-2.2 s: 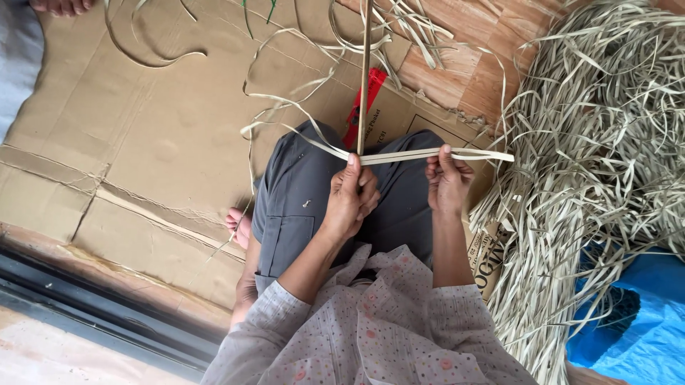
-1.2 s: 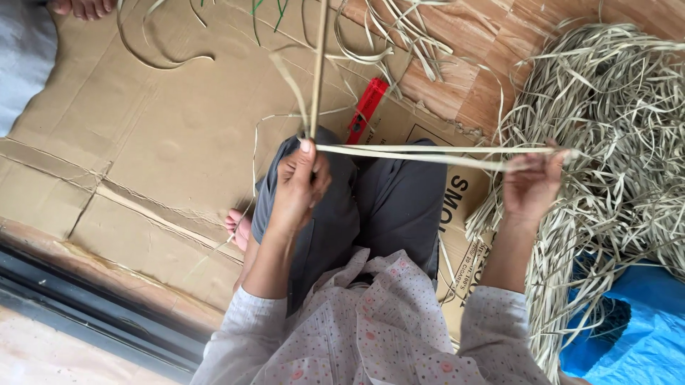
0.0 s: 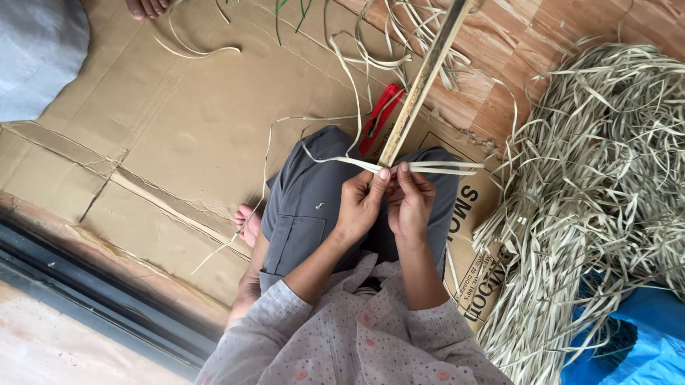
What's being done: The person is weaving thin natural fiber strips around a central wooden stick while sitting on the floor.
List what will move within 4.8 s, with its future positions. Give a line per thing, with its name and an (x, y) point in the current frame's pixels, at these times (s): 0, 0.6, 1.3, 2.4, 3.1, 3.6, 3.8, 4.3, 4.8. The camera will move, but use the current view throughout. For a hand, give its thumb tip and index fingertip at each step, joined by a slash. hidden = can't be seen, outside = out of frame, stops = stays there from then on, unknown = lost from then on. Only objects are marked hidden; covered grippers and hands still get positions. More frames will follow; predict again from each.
flat wooden stick: (424, 81) (378, 80) (315, 71) (412, 89) (349, 80) (345, 80) (367, 110) (299, 89) (373, 101)
pair of pale fiber strips: (359, 164) (357, 158) (342, 150) (370, 159) (354, 157) (319, 140) (319, 184) (319, 132) (335, 91)
left hand: (389, 170)/(390, 193) (358, 158)/(367, 192) (315, 137)/(326, 169) (377, 171)/(382, 202) (337, 156)/(347, 184) (326, 148)/(295, 157) (354, 169)/(352, 178) (312, 143)/(313, 167) (340, 167)/(354, 174)
right hand: (406, 166)/(401, 172) (439, 155)/(431, 159) (480, 163)/(469, 171) (476, 158)/(465, 163) (474, 148)/(463, 154) (469, 146)/(463, 150) (468, 150)/(460, 159) (497, 147)/(489, 148) (437, 124)/(435, 125)

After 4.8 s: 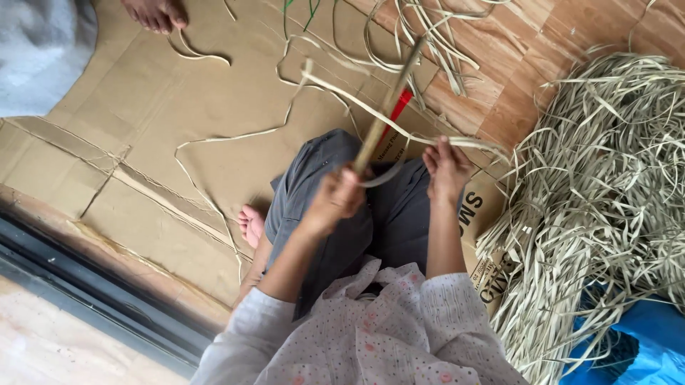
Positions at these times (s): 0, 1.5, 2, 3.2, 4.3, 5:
flat wooden stick: (387, 107) (465, 106) (429, 103) (378, 57) (398, 104) (389, 110)
pair of pale fiber strips: (348, 96) (375, 164) (375, 169) (389, 154) (393, 177) (358, 162)
left hand: (351, 168)/(363, 177) (409, 186)/(400, 213) (385, 183)/(377, 219) (360, 145)/(363, 185) (375, 170)/(371, 205) (384, 193)/(370, 194)
right hand: (446, 134)/(443, 136) (440, 161)/(433, 169) (484, 166)/(472, 173) (524, 196)/(526, 159) (442, 169)/(441, 175) (419, 165)/(413, 174)

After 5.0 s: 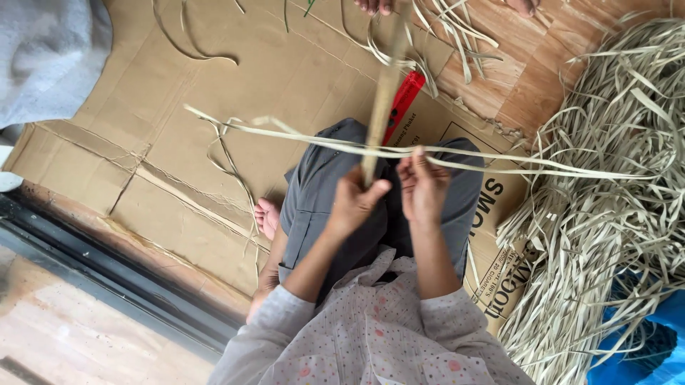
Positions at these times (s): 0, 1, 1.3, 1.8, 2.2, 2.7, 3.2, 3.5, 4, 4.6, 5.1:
flat wooden stick: (385, 91) (411, 89) (449, 91) (507, 128) (453, 90) (289, 92) (346, 28) (374, 31) (363, 47) (344, 72) (391, 119)
pair of pale fiber strips: (359, 149) (363, 163) (378, 163) (396, 162) (376, 166) (382, 122) (326, 142) (329, 145) (342, 143) (363, 152) (371, 150)
left hand: (387, 179)/(374, 180) (392, 163)/(389, 183) (404, 172)/(393, 189) (418, 192)/(403, 199) (392, 185)/(382, 208) (308, 148)/(306, 164) (361, 144)/(365, 157) (370, 142)/(371, 166) (344, 144)/(351, 175) (320, 145)/(330, 175) (380, 180)/(372, 188)
right hand: (422, 146)/(417, 156) (395, 160)/(390, 157) (398, 152)/(393, 150) (397, 125)/(397, 126) (423, 92)/(416, 101) (454, 84)/(451, 80) (373, 138)/(376, 129) (387, 139)/(381, 139) (448, 127)/(449, 134) (524, 148)/(518, 155) (435, 146)/(429, 152)

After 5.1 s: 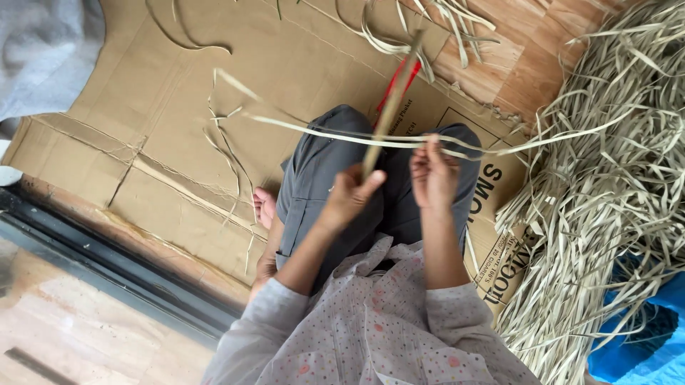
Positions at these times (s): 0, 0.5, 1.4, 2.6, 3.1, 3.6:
flat wooden stick: (391, 107) (406, 73) (399, 72) (414, 78) (432, 78) (432, 81)
pair of pale fiber strips: (369, 140) (367, 147) (367, 141) (374, 149) (376, 155) (382, 163)
left hand: (380, 173)/(371, 180) (396, 146)/(396, 176) (376, 147)/(379, 182) (402, 153)/(390, 180) (403, 160)/(393, 186) (395, 167)/(394, 191)
right hand: (437, 136)/(430, 141) (404, 149)/(405, 145) (430, 145)/(431, 149) (407, 152)/(401, 158) (409, 154)/(406, 151) (423, 140)/(420, 138)

